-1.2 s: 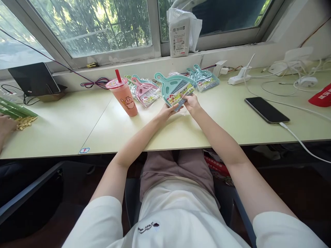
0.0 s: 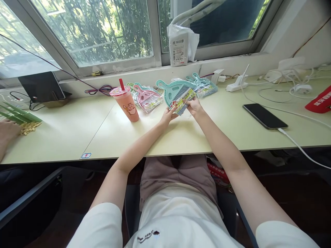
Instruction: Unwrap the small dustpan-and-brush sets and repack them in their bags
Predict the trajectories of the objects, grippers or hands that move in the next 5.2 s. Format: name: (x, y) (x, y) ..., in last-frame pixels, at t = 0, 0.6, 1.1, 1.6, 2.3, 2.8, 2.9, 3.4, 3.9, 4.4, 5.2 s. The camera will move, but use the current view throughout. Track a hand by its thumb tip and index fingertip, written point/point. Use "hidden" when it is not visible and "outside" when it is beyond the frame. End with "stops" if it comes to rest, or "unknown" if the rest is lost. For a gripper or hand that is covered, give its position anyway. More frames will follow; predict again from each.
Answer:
bagged teal dustpan-and-brush set: (178, 94) (177, 95) (176, 94) (177, 95) (174, 102) (176, 102) (175, 102) (178, 101) (174, 94) (172, 100) (176, 100)
left hand: (177, 106)/(177, 104) (177, 108)/(173, 105) (174, 109)/(172, 105) (173, 109)/(170, 105) (164, 109)/(164, 108) (168, 112)/(170, 113) (169, 112)/(171, 112) (172, 109)/(173, 110) (172, 107)/(168, 103) (164, 106)/(163, 106) (171, 109)/(169, 109)
right hand: (182, 101)/(187, 94) (180, 99)/(184, 94) (181, 97)/(182, 96) (179, 97)/(182, 97) (184, 105)/(183, 95) (186, 98)/(187, 98) (185, 98)/(187, 97) (186, 103)/(187, 102) (184, 96)/(187, 96) (181, 101)/(181, 102) (185, 101)/(185, 101)

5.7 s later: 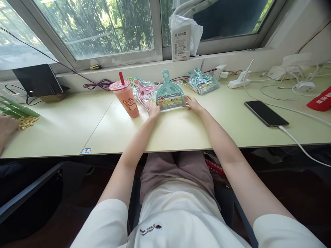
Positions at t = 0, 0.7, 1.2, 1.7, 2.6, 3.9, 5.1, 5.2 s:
bagged teal dustpan-and-brush set: (170, 94) (154, 94) (154, 99) stops
teal dustpan: (204, 82) (204, 82) (204, 82) (202, 81) (176, 99) (175, 89) (188, 88) (187, 88)
small teal brush: (204, 81) (204, 81) (204, 81) (202, 80) (176, 99) (174, 89) (188, 88) (187, 88)
colorful paper label: (207, 86) (207, 86) (207, 86) (206, 85) hidden (180, 97) (194, 93) (193, 93)
clear plastic bag: (204, 82) (204, 82) (204, 82) (202, 81) (175, 99) (172, 86) (151, 91) (148, 89)
left hand: (160, 104)/(158, 102) (146, 101)/(142, 93) (165, 104)/(172, 100) (176, 111)/(180, 113) unknown
right hand: (183, 96)/(182, 98) (179, 105)/(178, 106) (186, 101)/(181, 98) (198, 94)/(199, 89) (178, 104)/(174, 106) (184, 99)/(186, 92) (195, 94)/(200, 91) (193, 93)/(198, 92)

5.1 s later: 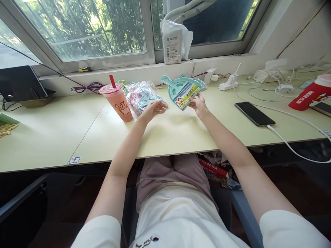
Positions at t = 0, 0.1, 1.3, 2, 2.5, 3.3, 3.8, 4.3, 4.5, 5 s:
teal dustpan: (182, 91) (181, 92) (171, 95) (179, 104) (183, 114) (184, 119) stops
small teal brush: (182, 91) (181, 92) (171, 95) (178, 102) (183, 112) (220, 84) (207, 111) (207, 107) (198, 105) (183, 118)
colorful paper label: (187, 96) (187, 96) (180, 99) (202, 103) stops
left hand: (163, 100)/(165, 105) (167, 107)/(168, 110) (168, 102)/(161, 96) (176, 107)/(169, 103) (177, 106)/(177, 107) (169, 114)/(171, 114) (166, 111)/(169, 112) (167, 112)/(166, 116) (169, 113)/(167, 117) (174, 112)/(169, 119)
right hand: (188, 97)/(193, 94) (187, 96)/(192, 94) (181, 97)/(183, 95) (176, 102)/(176, 101) (179, 107)/(180, 106) (215, 81)/(215, 84) (199, 105)/(207, 104) (204, 100)/(208, 99) (196, 98)/(199, 97) (176, 110)/(178, 109)

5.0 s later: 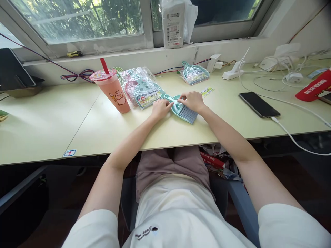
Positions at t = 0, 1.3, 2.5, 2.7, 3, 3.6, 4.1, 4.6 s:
teal dustpan: (183, 110) (185, 118) (167, 94) (167, 93) (168, 89) (166, 90) (168, 91) (181, 82)
small teal brush: (183, 110) (185, 117) (166, 93) (167, 92) (167, 89) (165, 90) (167, 90) (180, 81)
colorful paper label: (207, 92) (207, 92) (199, 84) (177, 97) (172, 102) (173, 96) (176, 94) (188, 84)
left hand: (173, 103)/(168, 110) (175, 107)/(171, 107) (164, 96)/(162, 94) (166, 94)/(163, 94) (170, 97)/(164, 94) (167, 100)/(161, 94) (169, 99)/(167, 95) (154, 95)/(154, 83)
right hand: (176, 100)/(178, 100) (174, 107)/(179, 103) (199, 77)/(197, 78) (173, 92)/(171, 90) (168, 97)/(170, 87) (173, 94)/(184, 84) (175, 97)/(176, 94) (186, 89)/(188, 84)

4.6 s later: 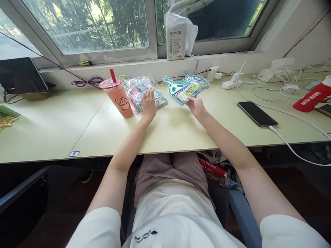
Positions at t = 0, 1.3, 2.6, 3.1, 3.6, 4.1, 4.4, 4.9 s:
teal dustpan: (182, 90) (177, 94) (176, 90) (176, 86) (176, 85) (173, 89) (176, 94) (192, 81)
small teal brush: (181, 90) (176, 94) (175, 90) (176, 86) (176, 85) (173, 89) (176, 94) (192, 81)
colorful paper label: (188, 93) (182, 94) (181, 92) (183, 91) (185, 89) (179, 93) (184, 101) (198, 90)
clear plastic bag: (143, 90) (151, 91) (161, 76) (168, 76) (174, 78) (170, 80) (173, 85) (190, 73)
left hand: (157, 102)/(157, 91) (150, 104)/(156, 104) (163, 105)/(171, 91) (149, 91)/(143, 85) (176, 100)/(176, 96) (172, 101)/(166, 94) (181, 110)/(173, 101) (188, 121)/(184, 97)
right hand: (187, 97)/(188, 92) (184, 99)/(185, 94) (181, 98)/(183, 92) (182, 96)/(186, 90) (181, 96)/(185, 88) (179, 97)/(182, 91) (184, 95)/(186, 94) (196, 85)/(200, 84)

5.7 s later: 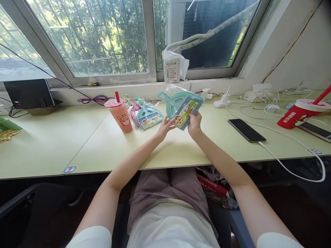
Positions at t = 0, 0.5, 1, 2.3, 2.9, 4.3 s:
teal dustpan: (182, 107) (178, 114) (171, 111) (171, 112) (167, 109) (177, 117)
small teal brush: (182, 107) (178, 114) (171, 111) (171, 112) (167, 109) (177, 116)
colorful paper label: (187, 114) (183, 121) (176, 116) (177, 117) (172, 115) (182, 119)
clear plastic bag: (180, 102) (178, 109) (169, 108) (171, 109) (167, 109) (179, 117)
left hand: (176, 119)/(174, 116) (177, 125)/(171, 119) (171, 120)/(167, 113) (172, 118)/(170, 118) (165, 117)/(164, 117) (173, 121)/(175, 121)
right hand: (186, 109)/(190, 110) (187, 108)/(190, 108) (177, 113)/(180, 108) (177, 115)/(181, 110) (178, 112)/(176, 110) (197, 104)/(200, 111)

